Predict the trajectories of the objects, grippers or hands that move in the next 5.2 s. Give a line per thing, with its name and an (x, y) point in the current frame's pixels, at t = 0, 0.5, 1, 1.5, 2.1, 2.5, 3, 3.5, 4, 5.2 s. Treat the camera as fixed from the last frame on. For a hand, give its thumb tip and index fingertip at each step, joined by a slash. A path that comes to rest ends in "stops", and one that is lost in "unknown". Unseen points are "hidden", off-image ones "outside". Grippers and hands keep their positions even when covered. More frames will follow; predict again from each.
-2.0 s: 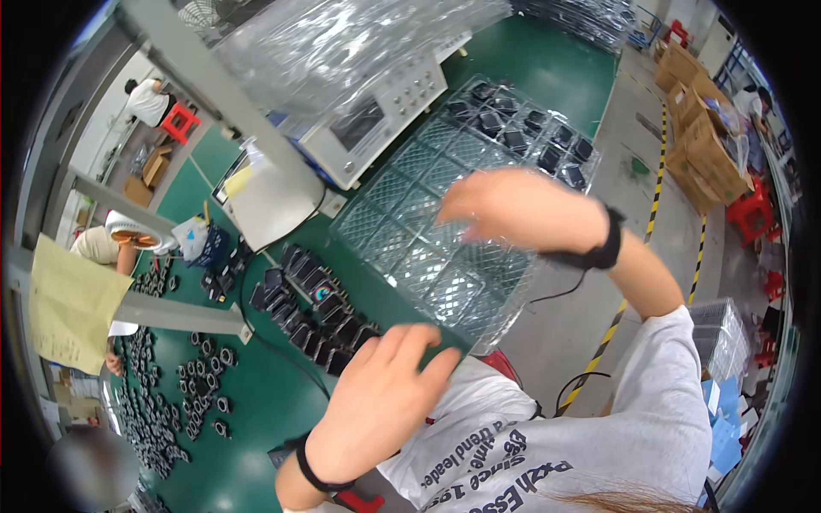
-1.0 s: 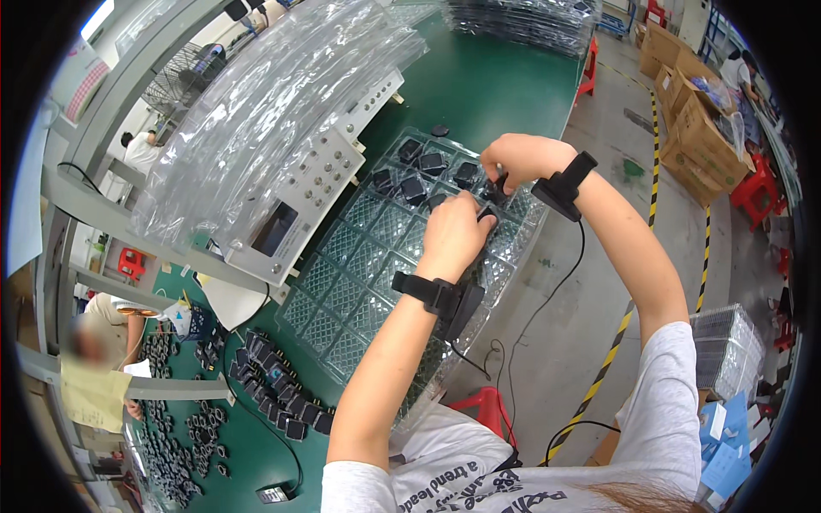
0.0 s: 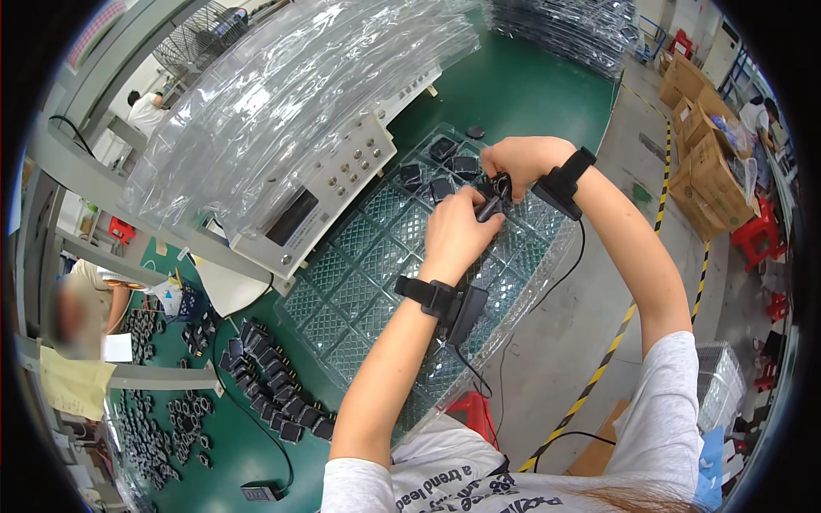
bunch of black smartwatch cases: (488, 209) (478, 212) (464, 199) (440, 180) (453, 187) (456, 189) (466, 186) (454, 183) (300, 300) (285, 319)
bunch of black smartwatch cases: (502, 186) (494, 180) (469, 173) (440, 156) (452, 157) (462, 161) (468, 160) (470, 155) (485, 138) (332, 360)
left hand: (499, 223)/(482, 206) (494, 231)/(472, 209) (482, 214)/(456, 199) (458, 201)/(435, 187) (465, 213)/(450, 185) (470, 219)/(457, 182) (470, 218)/(461, 186) (465, 215)/(457, 179) (319, 338)/(311, 298) (331, 435)/(321, 416)
right hand: (526, 203)/(500, 176) (516, 196)/(492, 173) (491, 186)/(472, 169) (467, 164)/(445, 151) (481, 166)/(460, 154) (493, 173)/(467, 157) (496, 174)/(471, 158) (492, 169)/(474, 151) (504, 154)/(483, 130) (364, 364)/(329, 352)

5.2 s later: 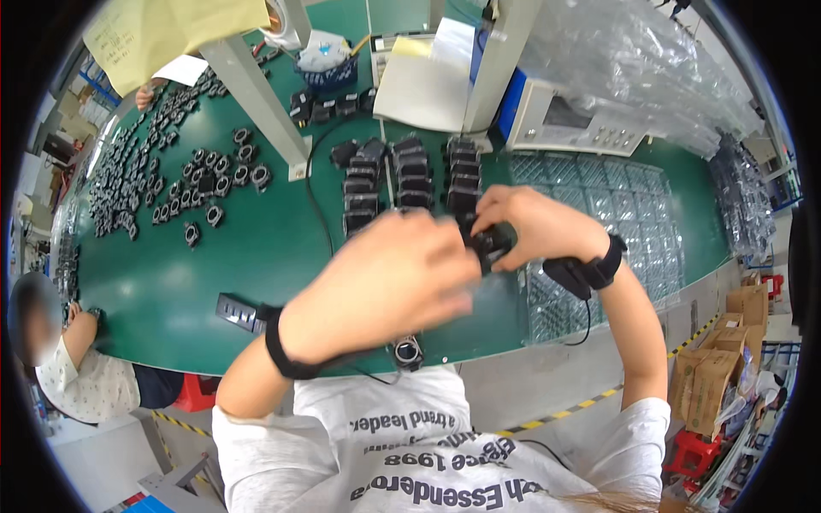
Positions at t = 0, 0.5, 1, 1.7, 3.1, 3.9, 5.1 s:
bunch of black smartwatch cases: (488, 241) (467, 231) stops
single black smartwatch case: (407, 350) (421, 345) (452, 283) hidden (421, 299) (421, 299) hidden
stack of empty clear plastic trays: (622, 71) (622, 71) (622, 71) (622, 71) (622, 71) (622, 71) (649, 65)
left hand: (450, 311)/(465, 285) (399, 357)/(416, 342) (442, 289)/(443, 275) (506, 300)/(516, 278) (518, 395)/(551, 355) (368, 380)/(389, 372) (443, 24)/(468, 67)
right hand: (502, 266)/(477, 232) (478, 254)/(457, 214) (544, 203)/(534, 140) (650, 124)/(631, 122) (624, 273)/(653, 266) outside/(588, 503) (738, 131)/(717, 134)

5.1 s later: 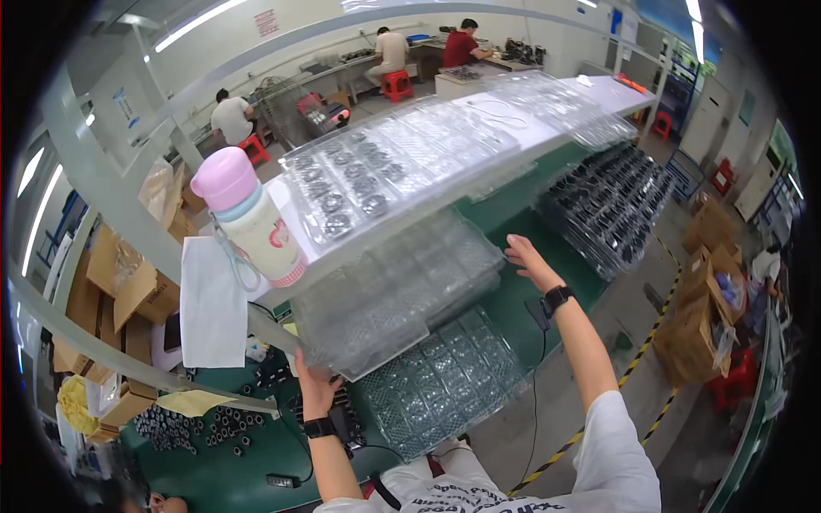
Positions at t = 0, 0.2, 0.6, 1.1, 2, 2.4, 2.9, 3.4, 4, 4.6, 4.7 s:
stack of empty clear plastic trays: (398, 289) (403, 301) (407, 301) (415, 301) (457, 385) (456, 388) (462, 397) (477, 404) (475, 411) (566, 459) (575, 477)
clear plastic compartment tray: (439, 382) (439, 382) (439, 382) (439, 382) hidden hidden (465, 404) (480, 410) hidden hidden hidden
left hand: (289, 359)/(316, 349) (292, 360)/(320, 348) (306, 349)/(324, 339) (321, 364)/(335, 353) (387, 460)/(385, 445) (393, 459)/(372, 435) (386, 447)/(388, 441) (396, 442)/(380, 443) (386, 420)/(384, 409) (533, 394)/(529, 399) (567, 404)/(561, 410)
right hand: (507, 246)/(506, 246) (469, 222)/(472, 222) (467, 226)/(464, 230) (503, 250)/(494, 260) (543, 347)/(534, 341) (536, 314)/(531, 320) (526, 352)/(525, 350) (547, 386)/(545, 380) (567, 414)/(570, 406) outside outside

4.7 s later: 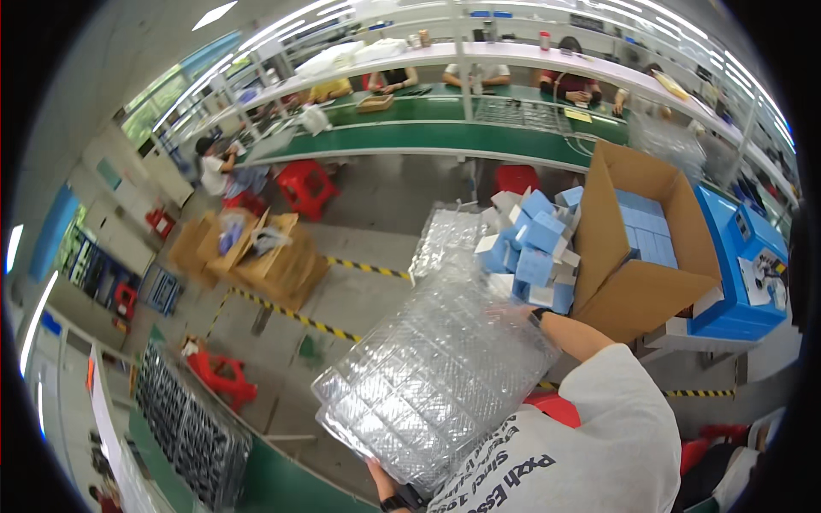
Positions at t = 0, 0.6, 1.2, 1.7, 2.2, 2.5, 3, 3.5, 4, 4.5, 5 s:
stack of empty clear plastic trays: (434, 374) (448, 316) (421, 273) (426, 225) (450, 187) (461, 170) (457, 144) (458, 140) (459, 139) (462, 147) (462, 137)
left hand: (366, 456)/(377, 445) (357, 344)/(362, 343) (342, 260)/(348, 263) (373, 191)/(380, 195) (401, 156)/(406, 165) (407, 154)/(411, 165) (417, 141)/(414, 143) (422, 145)/(416, 150) (423, 134)/(424, 134) stops
right hand: (494, 311)/(490, 296) (516, 315)/(513, 297) (485, 324)/(487, 303) (482, 330)/(473, 328) (486, 234)/(494, 228) (517, 205)/(519, 202) (530, 151)/(532, 172) (497, 147)/(519, 159) (461, 159)/(478, 172) (464, 174)/(475, 188) (463, 161)/(482, 165)

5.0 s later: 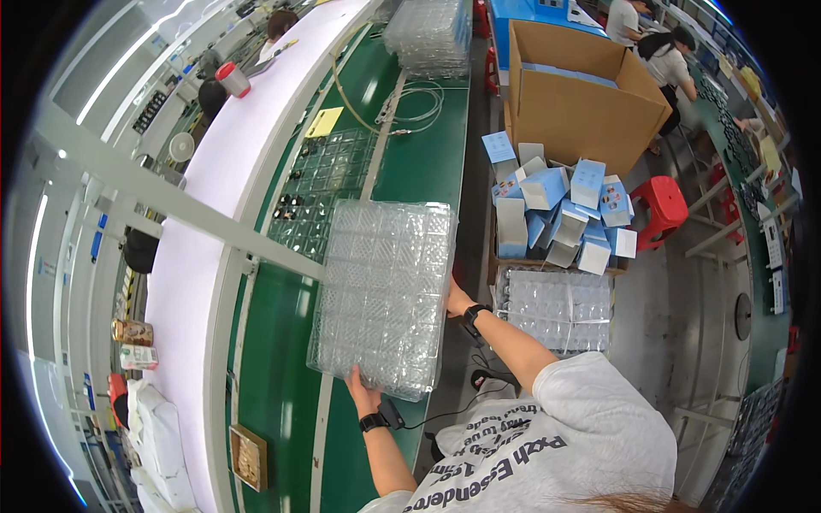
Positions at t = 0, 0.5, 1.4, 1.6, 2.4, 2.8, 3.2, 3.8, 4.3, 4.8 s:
stack of clear trays filled with smartwatch cases: hidden hidden (758, 418) (758, 418) (758, 418) (744, 416) (742, 420) (754, 362) (752, 346) (764, 340)
left hand: (356, 365)/(350, 362) (328, 366)/(309, 374) (661, 327)/(668, 320) (672, 314)/(673, 312) (736, 376)/(733, 378) (724, 388)/(719, 393) (729, 385)/(717, 395) (740, 328)/(735, 330) (725, 313)/(727, 316) (731, 300)/(726, 311)
right hand: (440, 295)/(447, 264) (544, 304)/(549, 285) (669, 474)/(670, 469) (664, 476)/(665, 472) (703, 454)/(701, 457) (694, 460)/(693, 462) (688, 462)/(688, 464) (701, 385)/(700, 383) (728, 408)/(725, 410) (762, 394)/(768, 391)

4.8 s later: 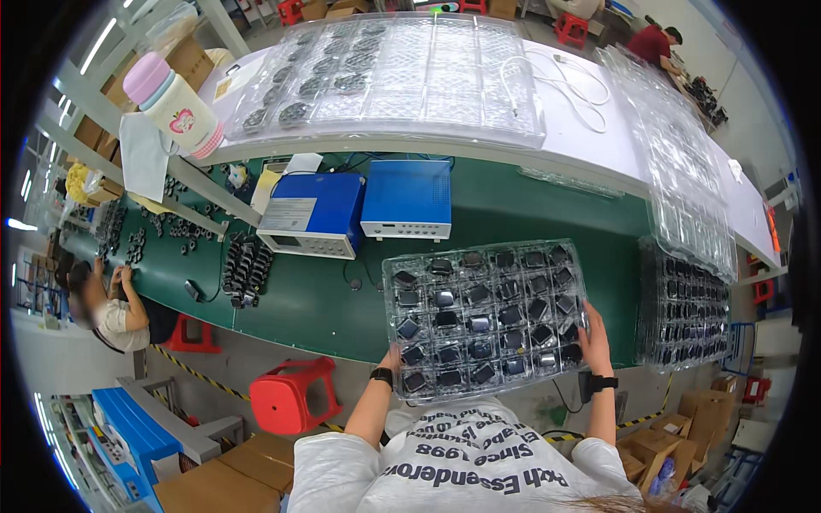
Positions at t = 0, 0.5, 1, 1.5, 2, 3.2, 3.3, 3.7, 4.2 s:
stack of clear trays filled with smartwatch cases: (488, 321) (497, 321) (431, 332) (367, 313) stops
left hand: (402, 338)/(417, 338) (413, 335)/(419, 341) (350, 347)/(358, 338) (298, 300)/(307, 306) (237, 390)/(242, 390) (255, 416)/(255, 408) (252, 414)/(255, 407) (255, 403)/(260, 406) (258, 401)/(267, 401)
right hand: (583, 328)/(588, 302) (587, 327)/(591, 305) (532, 341)/(537, 316) (459, 354)/(480, 330) (407, 492)/(422, 471) (386, 452)/(392, 453) (382, 444)/(389, 449) (402, 490)/(414, 493) (375, 476)/(381, 484)

